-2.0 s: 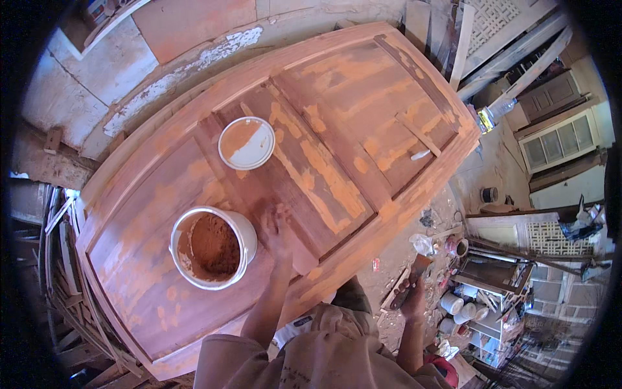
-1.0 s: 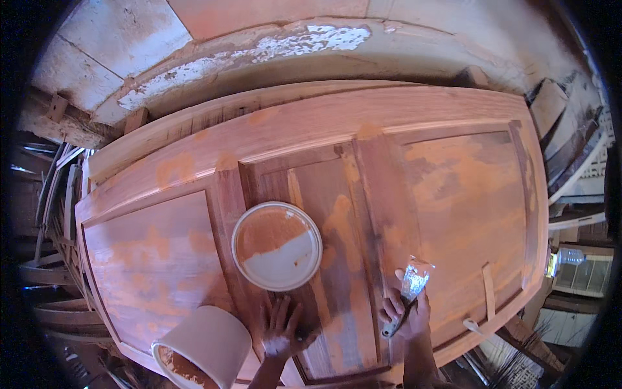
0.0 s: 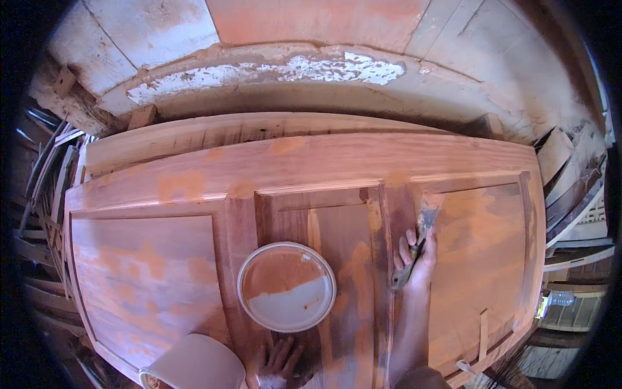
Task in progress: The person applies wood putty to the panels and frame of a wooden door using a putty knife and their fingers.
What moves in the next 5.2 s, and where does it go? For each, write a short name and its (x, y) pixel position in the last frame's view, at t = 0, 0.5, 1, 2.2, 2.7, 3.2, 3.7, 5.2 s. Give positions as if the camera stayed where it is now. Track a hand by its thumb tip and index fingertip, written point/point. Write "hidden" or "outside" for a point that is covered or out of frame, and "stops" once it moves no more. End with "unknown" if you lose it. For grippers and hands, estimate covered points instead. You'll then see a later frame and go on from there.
putty knife with a dark handle: (418, 244) (423, 248) (410, 245) (413, 247) (391, 230) (404, 372) outside outside
right hand: (435, 227)/(417, 231) (440, 232)/(422, 230) (425, 226)/(409, 227) (432, 222)/(405, 229) (384, 241)/(378, 211) (421, 359)/(392, 359) outside outside

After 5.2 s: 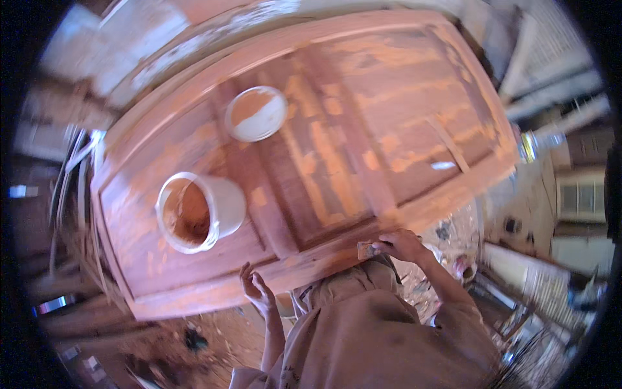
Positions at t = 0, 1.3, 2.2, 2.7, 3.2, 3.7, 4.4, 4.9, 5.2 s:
putty knife with a dark handle: (381, 247) (192, 194) (193, 184) (197, 181) (209, 208) (353, 119) (310, 65) (309, 65) (314, 62)
left hand: (255, 274)/(253, 268) (226, 253)/(208, 239) (223, 253)/(203, 242) (223, 254)/(206, 241) (252, 255)/(231, 243) (291, 196)/(266, 178) (296, 173)/(273, 156) stops
right hand: (375, 247)/(381, 242) (196, 191)/(201, 188) (192, 186)/(198, 184) (199, 187)/(201, 177) (210, 208)/(202, 186) (354, 105)/(343, 106) (313, 67)/(300, 62) (310, 65)/(304, 62) (315, 63)/(308, 60)

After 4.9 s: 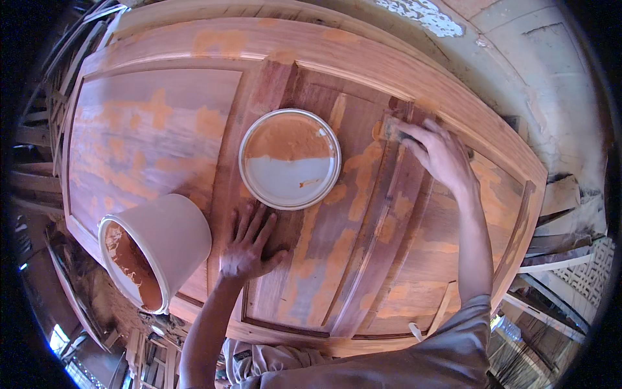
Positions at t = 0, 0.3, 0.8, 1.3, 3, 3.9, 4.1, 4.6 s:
putty knife with a dark handle: (406, 137) (413, 136) (419, 131) (394, 118) (434, 202) (345, 324) (341, 352) (322, 356)
left hand: (284, 252)/(271, 215) (284, 253)/(271, 216) (285, 251)/(273, 215) (288, 249)/(277, 212) (287, 249)/(275, 212) (281, 239)/(272, 210) (274, 234)/(266, 207) (264, 216)/(258, 191)
right hand: (407, 142)/(403, 126) (415, 140)/(410, 124) (421, 136)/(416, 118) (396, 124)/(392, 111) (453, 180)/(433, 185) (360, 323)/(346, 315) (354, 353)/(338, 346) (319, 361)/(318, 358)

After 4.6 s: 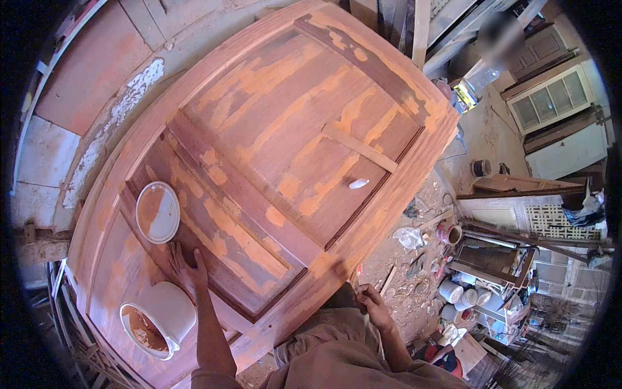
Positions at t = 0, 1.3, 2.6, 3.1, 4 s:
putty knife with a dark handle: (356, 290) (358, 289) (365, 267) (278, 301) (146, 323)
left hand: (195, 252)/(177, 245) (195, 251)/(178, 244) (345, 326)/(341, 311) (257, 358)/(250, 340) (212, 358)/(211, 344)
right hand: (359, 296)/(357, 296) (354, 288)/(358, 293) (364, 269)/(369, 263) (277, 306)/(284, 300) (149, 323)/(146, 318)

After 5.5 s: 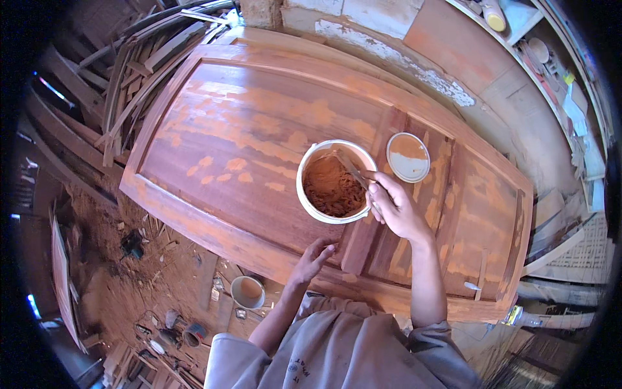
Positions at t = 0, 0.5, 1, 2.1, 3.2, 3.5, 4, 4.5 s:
putty knife with a dark handle: (362, 180) (362, 193) (375, 191) (440, 213) (457, 151) (455, 145) (454, 147) (454, 159)
left hand: (332, 247)/(336, 241) (333, 248)/(337, 242) (334, 249)/(338, 243) (408, 239)/(408, 214) (392, 230)/(392, 213) stops
right hand: (371, 188)/(363, 179) (369, 200)/(367, 189) (378, 193)/(378, 196) (448, 209)/(444, 205) (455, 146)/(455, 150) (453, 142)/(453, 148) (453, 145)/(454, 151) (448, 148)/(450, 153)

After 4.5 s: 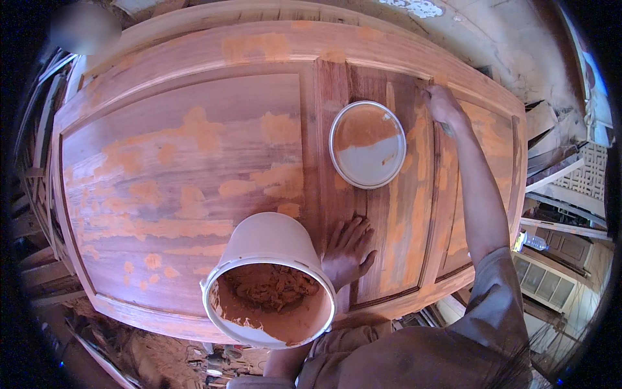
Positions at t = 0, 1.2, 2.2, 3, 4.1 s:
putty knife with a dark handle: (434, 105) (428, 105) (447, 96) (448, 95) (458, 86)
right hand: (424, 91)/(426, 95) (422, 98)/(422, 92) (433, 85)/(431, 90) (433, 84)/(433, 90) (436, 84)/(437, 90)

